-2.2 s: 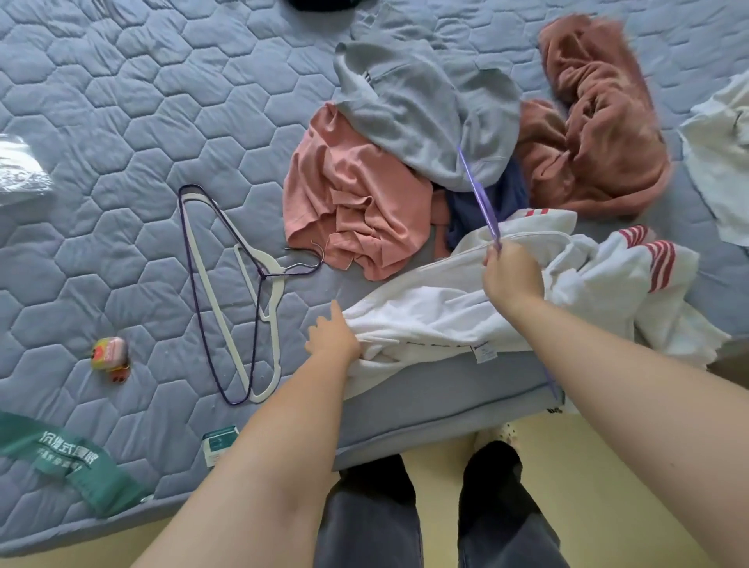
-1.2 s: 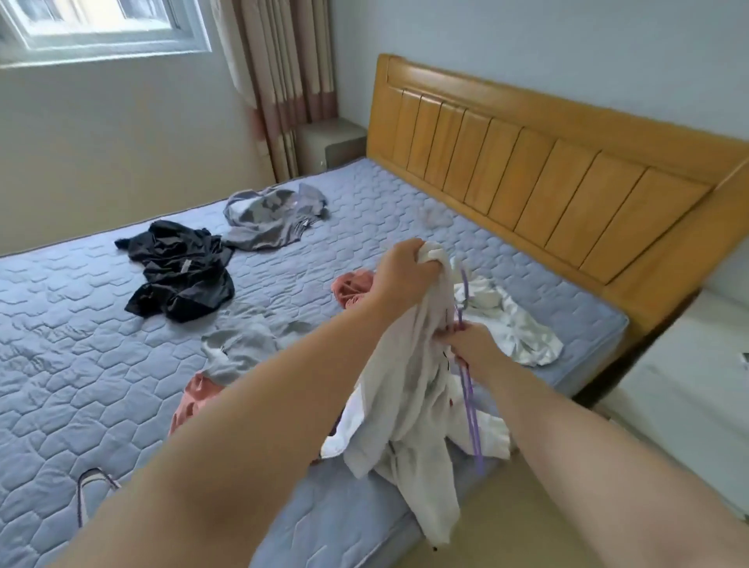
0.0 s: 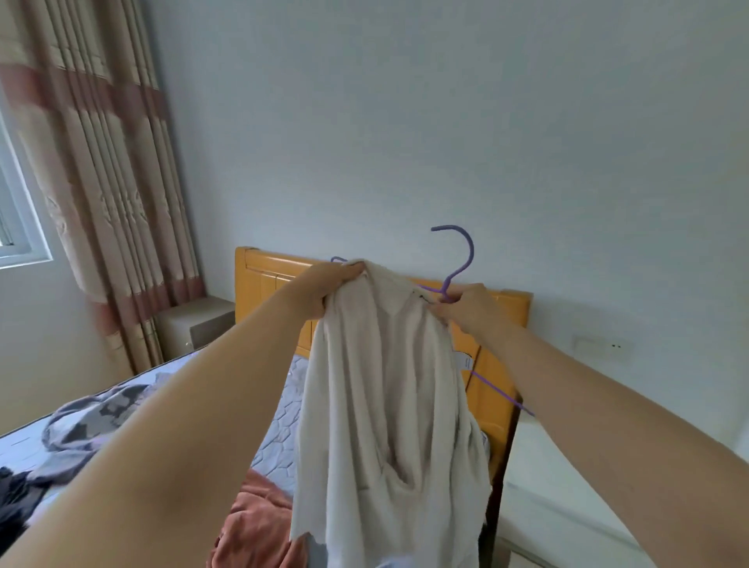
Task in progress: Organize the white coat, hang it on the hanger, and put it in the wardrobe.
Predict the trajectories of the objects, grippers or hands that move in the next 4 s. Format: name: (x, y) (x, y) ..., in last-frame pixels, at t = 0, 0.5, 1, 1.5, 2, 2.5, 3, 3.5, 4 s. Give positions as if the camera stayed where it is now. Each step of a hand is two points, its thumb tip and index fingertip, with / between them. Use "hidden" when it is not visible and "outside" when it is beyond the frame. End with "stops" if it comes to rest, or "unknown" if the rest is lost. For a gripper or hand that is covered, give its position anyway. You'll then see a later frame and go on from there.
white hooded coat with red stripes: (386, 422) (352, 491) (361, 487) (375, 472) (402, 416) (350, 447) (349, 457) (361, 454) (357, 464)
light purple hanger: (435, 314) (464, 352) (452, 391) (436, 370) (427, 324) (426, 322) (396, 302) (356, 302) (324, 356)
left hand: (367, 267)/(367, 274) (369, 291)/(360, 299) (369, 298)/(367, 301) (398, 341)/(395, 329) (360, 324)/(367, 319) (398, 307)/(380, 294) (374, 292)/(360, 295) (331, 300)/(326, 299) (301, 341)/(293, 344)
right hand: (428, 302)/(434, 307) (508, 316)/(505, 343) (455, 348)/(456, 381) (452, 322)/(442, 344) (436, 284)/(432, 309) (423, 271)/(425, 299) (405, 369)/(400, 375) (426, 389)/(425, 392) (470, 357)/(459, 362)

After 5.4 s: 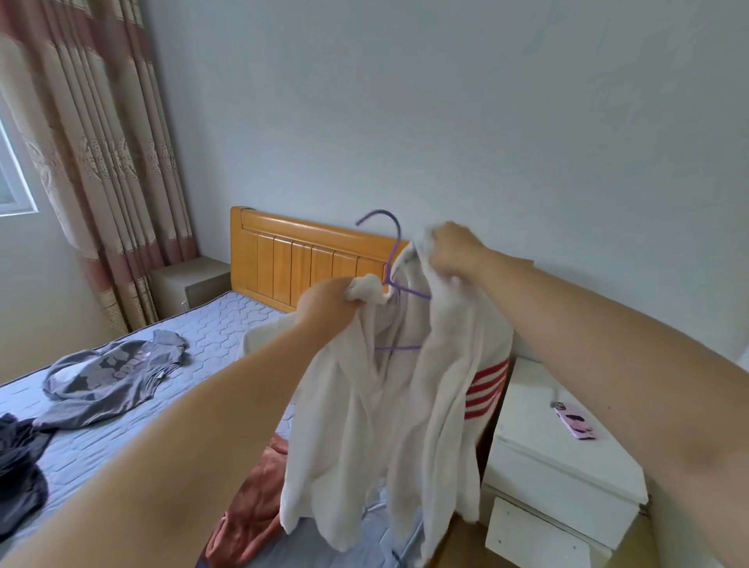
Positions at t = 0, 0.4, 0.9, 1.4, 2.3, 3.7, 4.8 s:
white hooded coat with red stripes: (386, 404) (382, 402) (384, 404) (392, 402) (399, 406) (433, 432) (395, 410)
light purple hanger: (390, 310) (377, 297) (384, 304) (393, 289) (400, 282) (416, 330) (395, 295)
left hand: (356, 292)/(352, 300) (352, 280)/(345, 285) (361, 285)/(355, 291) (354, 272)/(352, 275) (364, 286)/(351, 271) (364, 299)/(344, 307) (341, 288)/(329, 303)
right hand: (432, 247)/(435, 250) (410, 243)/(405, 254) (442, 228)/(434, 242) (428, 282)/(447, 289) (437, 272)/(441, 281) (425, 328)/(438, 331) (472, 293)/(459, 291)

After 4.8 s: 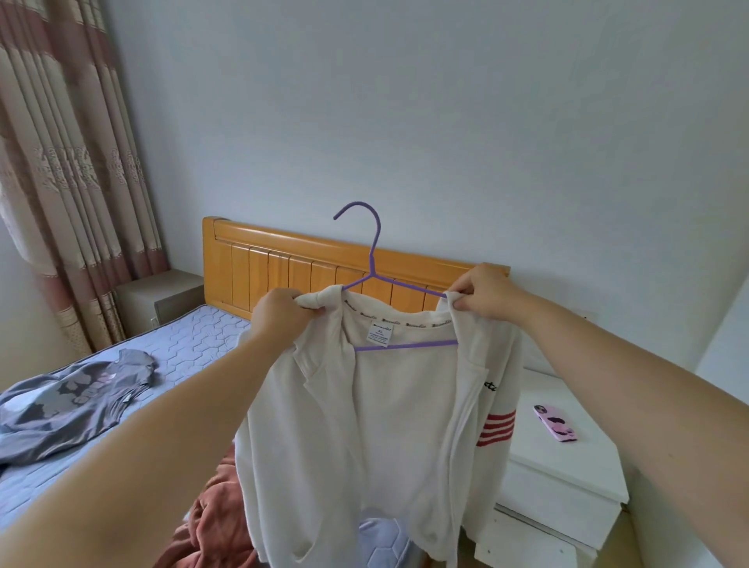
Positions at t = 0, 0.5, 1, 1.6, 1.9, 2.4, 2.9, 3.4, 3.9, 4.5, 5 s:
white hooded coat with red stripes: (380, 427) (394, 415) (419, 423) (413, 417) (411, 422) (419, 430) (421, 427) (412, 427) (416, 428) (434, 421) (436, 427)
light purple hanger: (377, 307) (399, 299) (397, 279) (418, 290) (420, 289) (425, 288) (432, 296) (442, 286) (433, 300) (445, 286) (456, 277)
left hand: (320, 301)/(308, 317) (340, 290)/(326, 309) (342, 277)/(332, 297) (381, 295)/(369, 296) (370, 268)/(363, 278) (374, 270)/(366, 302) (379, 298)/(383, 301) (371, 276)/(367, 286) (360, 281)/(354, 291) (364, 299)/(348, 305) (345, 291)/(313, 311)
right hand: (455, 303)/(442, 301) (428, 222)/(426, 239) (434, 266)/(432, 256) (452, 276)/(461, 280) (468, 280)/(491, 289) (487, 266)/(490, 277) (490, 270)/(489, 282) (495, 270)/(501, 284) (488, 306)/(502, 309) (517, 277)/(524, 282) (529, 274)/(529, 285)

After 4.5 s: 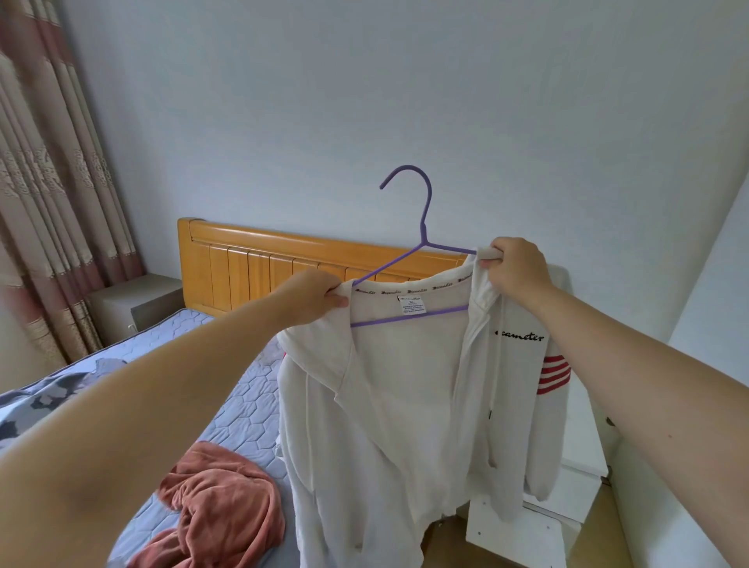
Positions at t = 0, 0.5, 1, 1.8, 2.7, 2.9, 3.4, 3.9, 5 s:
white hooded coat with red stripes: (415, 410) (418, 415) (420, 410) (406, 411) (390, 433) (393, 435) (395, 431) (394, 443) (430, 447)
light purple hanger: (421, 276) (431, 268) (436, 272) (405, 288) (385, 319) (414, 332) (387, 316) (376, 339) (413, 349)
left hand: (342, 294)/(325, 301) (322, 287)/(292, 308) (303, 251)/(303, 264) (390, 305)/(406, 283) (349, 298)/(348, 291) (375, 314)/(377, 309) (355, 305)/(349, 305) (357, 300)/(361, 283) (385, 344)/(384, 325)
right hand: (491, 264)/(497, 269) (502, 261)/(502, 271) (498, 285)/(508, 293) (464, 299)/(462, 310) (446, 309)/(454, 310) (461, 217)/(465, 211) (414, 299)/(422, 312) (405, 325)/(426, 330) (412, 337)/(410, 336)

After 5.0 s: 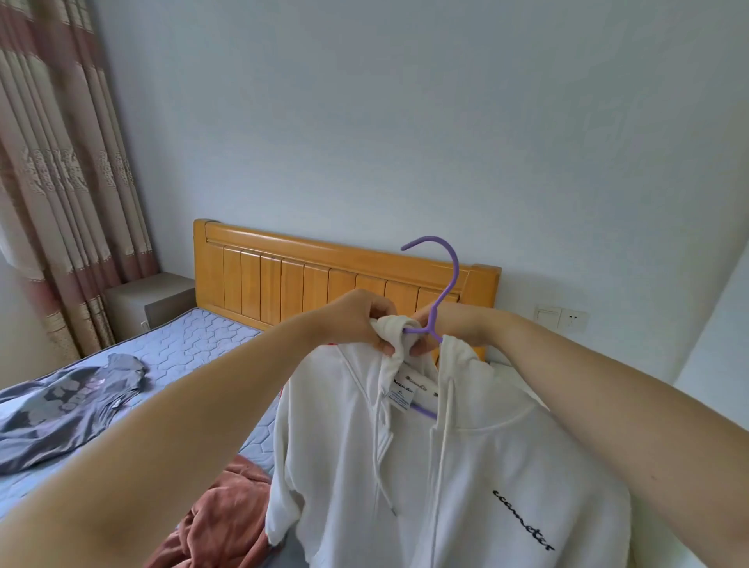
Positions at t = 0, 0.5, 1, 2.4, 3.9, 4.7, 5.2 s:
white hooded coat with red stripes: (439, 463) (446, 462) (442, 454) (441, 432) (488, 462) outside hidden
light purple hanger: (425, 361) (434, 358) (442, 347) (454, 291) (500, 330) outside hidden
left hand: (396, 354)/(396, 336) (412, 351)/(407, 331) (422, 338)/(415, 336) (440, 280)/(427, 281) (513, 306)/(500, 318) outside unknown
right hand: (423, 349)/(421, 348) (458, 327)/(451, 322) (473, 307)/(467, 301) (467, 274)/(496, 286) (541, 314)/(546, 319) unknown

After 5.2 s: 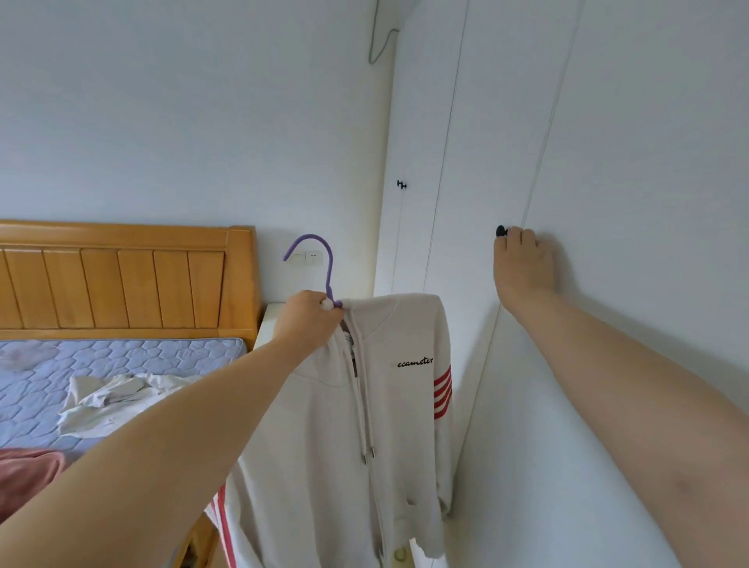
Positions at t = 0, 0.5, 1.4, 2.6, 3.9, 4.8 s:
white hooded coat with red stripes: (345, 433) (319, 438) outside (78, 485) (428, 436) (505, 432)
light purple hanger: (335, 314) (321, 316) (130, 429) (109, 353) (510, 381) (592, 366)
white wardrobe door with black knob: (632, 305) (612, 277) (460, 412) hidden outside outside
left hand: (338, 303)/(332, 319) (325, 304)/(317, 319) (137, 416)/(131, 440) (112, 343)/(89, 362) (504, 369)/(487, 359) (585, 367)/(591, 371)
right hand: (518, 268)/(512, 243) (505, 256)/(492, 247) (273, 414)/(284, 393) (169, 322)/(162, 345) (530, 390)/(533, 405) (618, 379)/(618, 399)

